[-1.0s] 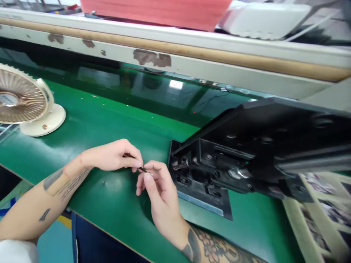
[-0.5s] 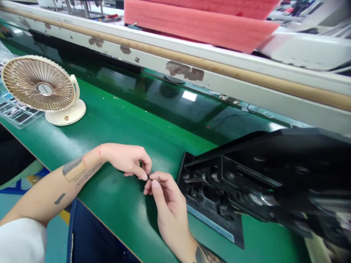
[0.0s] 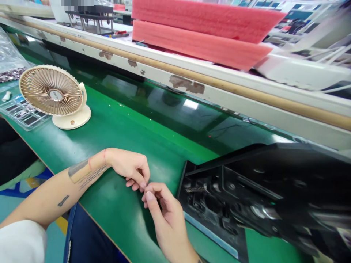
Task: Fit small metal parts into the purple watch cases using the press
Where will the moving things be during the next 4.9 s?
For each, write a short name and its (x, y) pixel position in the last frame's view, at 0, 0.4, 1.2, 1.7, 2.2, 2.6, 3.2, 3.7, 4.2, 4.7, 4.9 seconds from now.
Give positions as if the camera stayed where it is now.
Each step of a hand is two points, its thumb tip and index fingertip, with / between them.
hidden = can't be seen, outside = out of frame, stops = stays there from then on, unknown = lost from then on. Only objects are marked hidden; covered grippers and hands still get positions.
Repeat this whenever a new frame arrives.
black tweezers: (144, 185) (148, 179) (145, 176) (148, 174) (148, 173) (149, 176) (149, 174) (148, 172) (149, 173) (153, 172) (154, 170)
left hand: (146, 191)/(140, 191) (149, 185)/(143, 186) (153, 190)/(143, 182) (150, 179)/(141, 182) (152, 183)/(144, 175) (151, 179)/(143, 180) (152, 178)/(140, 181) (151, 176)/(147, 172) (149, 173)/(143, 178) (152, 174)/(147, 173) (154, 172)/(149, 171)
right hand: (147, 191)/(143, 195) (151, 190)/(147, 193) (149, 192)/(147, 185) (149, 195)/(148, 181) (147, 195)/(144, 183) (148, 195)/(147, 180) (150, 197)/(150, 180) (149, 197)/(148, 179) (149, 198)/(151, 174) (148, 199)/(148, 176) (149, 198)/(150, 172)

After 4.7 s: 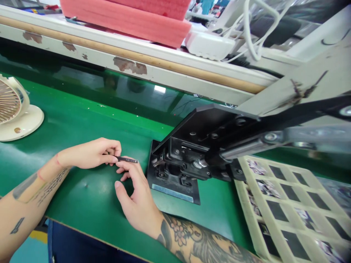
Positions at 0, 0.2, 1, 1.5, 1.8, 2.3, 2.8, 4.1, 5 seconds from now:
black tweezers: (121, 158) (121, 157) (120, 161) (121, 172) (119, 174) (119, 175) (126, 166) (136, 162) (134, 151)
left hand: (120, 160)/(116, 161) (121, 158)/(118, 158) (120, 169)/(114, 162) (120, 175)/(116, 171) (120, 173)/(112, 175) (116, 178)/(111, 178) (119, 159)/(123, 162) (126, 157)/(130, 161) (121, 147)/(124, 153)
right hand: (120, 183)/(115, 164) (121, 182)/(116, 159) (118, 176)/(116, 178) (123, 173)/(121, 173) (119, 178)/(120, 172) (119, 179)/(116, 174) (120, 176)/(118, 166) (119, 181)/(136, 148) (122, 181)/(131, 150)

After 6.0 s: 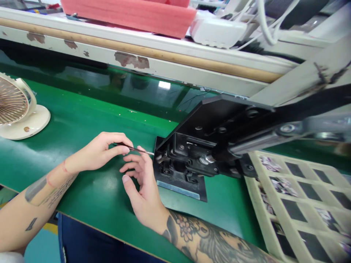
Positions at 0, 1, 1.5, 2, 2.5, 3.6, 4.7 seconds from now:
black tweezers: (133, 149) (132, 169) (137, 168) (135, 168) (138, 169) (137, 166) (137, 171)
left hand: (130, 149)/(132, 151) (126, 151)/(136, 152) (128, 154)/(132, 154) (128, 154)/(136, 149) (128, 152)/(129, 157) (130, 154)/(134, 157) (130, 155)/(136, 157)
right hand: (126, 176)/(136, 149) (122, 180)/(122, 158) (124, 180)/(125, 160) (124, 177)/(124, 159) (125, 176)/(126, 157) (125, 175)/(126, 155) (125, 175)/(129, 157)

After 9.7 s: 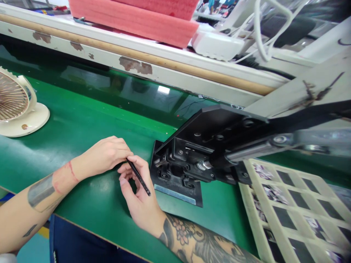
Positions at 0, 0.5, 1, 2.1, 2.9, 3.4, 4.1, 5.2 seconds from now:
right hand: (123, 177)/(126, 162) (121, 178)/(123, 164) (121, 179)/(123, 164) (123, 178)/(124, 162) (124, 178)/(125, 166) (122, 180)/(119, 176) (123, 179)/(123, 165) (125, 178)/(126, 164)

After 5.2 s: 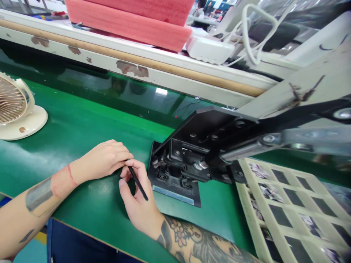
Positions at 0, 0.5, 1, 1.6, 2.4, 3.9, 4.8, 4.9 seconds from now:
black tweezers: (137, 181) (133, 175) (139, 179) (141, 175) (139, 177) (145, 169) (132, 163) (133, 164)
left hand: (127, 159)/(132, 161) (127, 159)/(132, 160) (129, 161)/(132, 161) (127, 159)/(127, 163) (128, 159)/(129, 163) (127, 158)/(130, 164) (129, 150)/(135, 139) (127, 143)/(132, 135)
right hand: (123, 180)/(124, 165) (122, 179)/(124, 169) (123, 177)/(127, 166) (123, 175)/(128, 162) (127, 172)/(127, 162) (125, 176)/(129, 162) (123, 181)/(130, 154) (124, 178)/(130, 157)

